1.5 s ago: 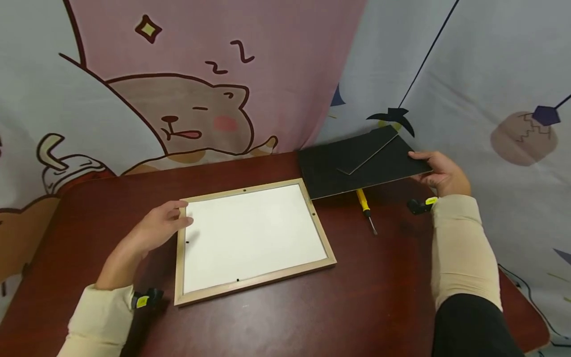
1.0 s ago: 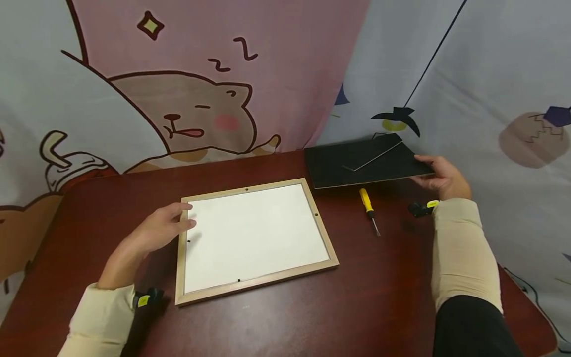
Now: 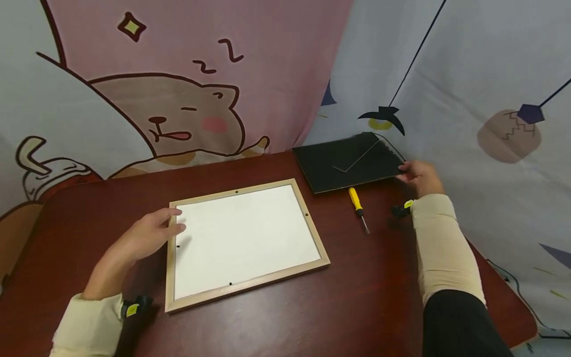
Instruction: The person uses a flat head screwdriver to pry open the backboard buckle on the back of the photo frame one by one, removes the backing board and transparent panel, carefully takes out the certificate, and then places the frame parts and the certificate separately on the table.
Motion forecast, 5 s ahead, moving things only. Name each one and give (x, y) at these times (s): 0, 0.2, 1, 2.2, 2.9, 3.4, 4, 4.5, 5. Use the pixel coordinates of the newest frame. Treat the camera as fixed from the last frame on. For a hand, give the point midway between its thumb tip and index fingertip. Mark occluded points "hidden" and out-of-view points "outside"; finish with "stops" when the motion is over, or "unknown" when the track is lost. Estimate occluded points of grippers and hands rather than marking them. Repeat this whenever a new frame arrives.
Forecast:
wooden photo frame: (244, 240) (244, 240) (244, 240) (244, 240) (242, 239) (238, 261) stops
red-bordered paper certificate: (244, 238) (244, 238) (244, 238) (244, 238) (242, 238) (238, 260) stops
left hand: (190, 220) (190, 220) (190, 219) (201, 223) (198, 230) (192, 241) (191, 238) (191, 232) (193, 231)
right hand: (407, 164) (407, 169) (404, 145) (280, 205) (283, 209) (286, 227) (286, 226) (284, 222) (282, 221)

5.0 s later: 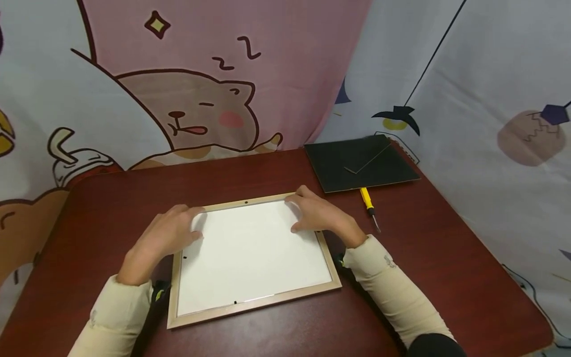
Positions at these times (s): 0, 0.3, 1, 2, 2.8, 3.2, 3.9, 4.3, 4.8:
red-bordered paper certificate: (250, 253) (250, 253) (250, 252) (251, 250) (253, 246) (253, 228) (245, 198) (248, 189) (250, 179)
left hand: (207, 222) (207, 223) (208, 223) (212, 212) (211, 212) (204, 204) (187, 194) (188, 192) (193, 191)
right hand: (294, 216) (294, 214) (298, 201) (301, 196) (304, 188) (310, 193) (315, 186) (319, 176) (307, 190)

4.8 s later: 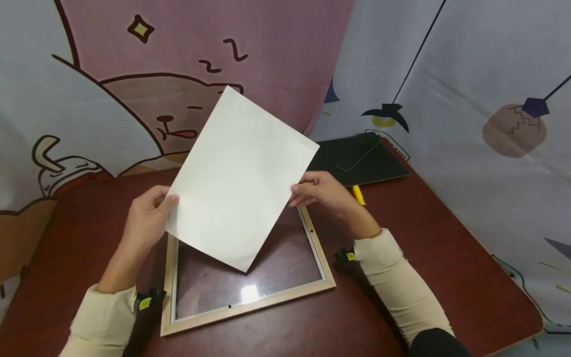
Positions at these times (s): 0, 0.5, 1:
right hand: (298, 190) (292, 204) (299, 199)

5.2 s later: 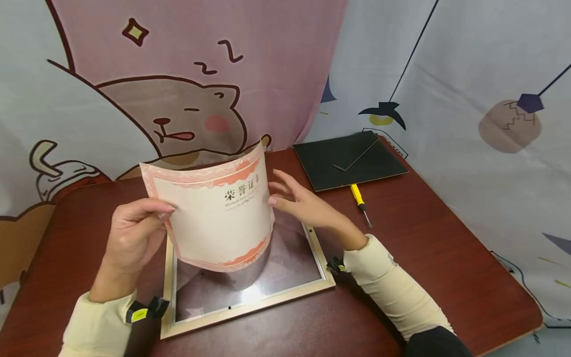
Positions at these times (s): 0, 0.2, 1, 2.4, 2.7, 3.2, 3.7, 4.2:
wooden photo frame: (244, 258) (244, 258) (244, 258) (244, 258) (244, 257) (249, 269) stops
red-bordered paper certificate: (219, 213) (220, 213) (235, 200) (215, 171) (212, 173) (215, 178) (228, 187) (228, 189)
transparent panel: (247, 272) (247, 272) (247, 272) (247, 272) (244, 255) (249, 268) stops
left hand: (175, 212) (169, 210) (168, 182) (169, 191) (166, 190) (171, 193) (178, 195) (191, 206)
right hand: (277, 184) (279, 182) (307, 168) (295, 197) (295, 205) (302, 212) (304, 216) (304, 217)

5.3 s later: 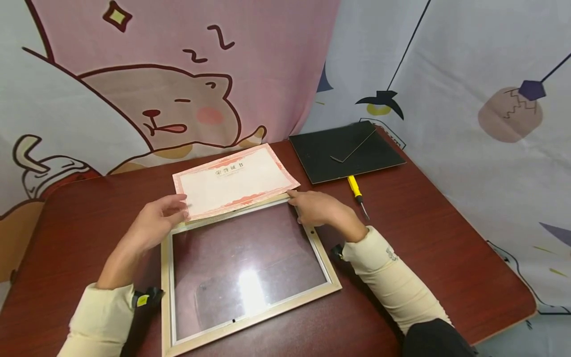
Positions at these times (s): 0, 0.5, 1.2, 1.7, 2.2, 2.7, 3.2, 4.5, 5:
left hand: (193, 206) (197, 211) (194, 223) (201, 228) (208, 234) (216, 234) (219, 240) (212, 241) (212, 241)
right hand: (299, 212) (297, 212) (295, 211) (294, 209) (291, 211) (284, 210) (286, 222) (294, 219) (290, 216)

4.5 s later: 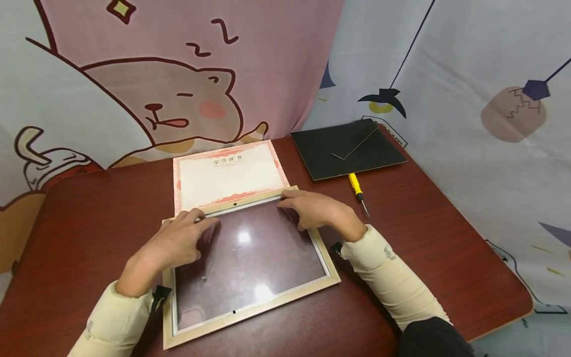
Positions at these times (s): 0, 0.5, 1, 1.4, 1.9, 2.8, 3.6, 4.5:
right hand: (295, 216) (291, 213) (286, 212) (286, 213) (286, 213) (287, 209) (288, 200) (292, 201)

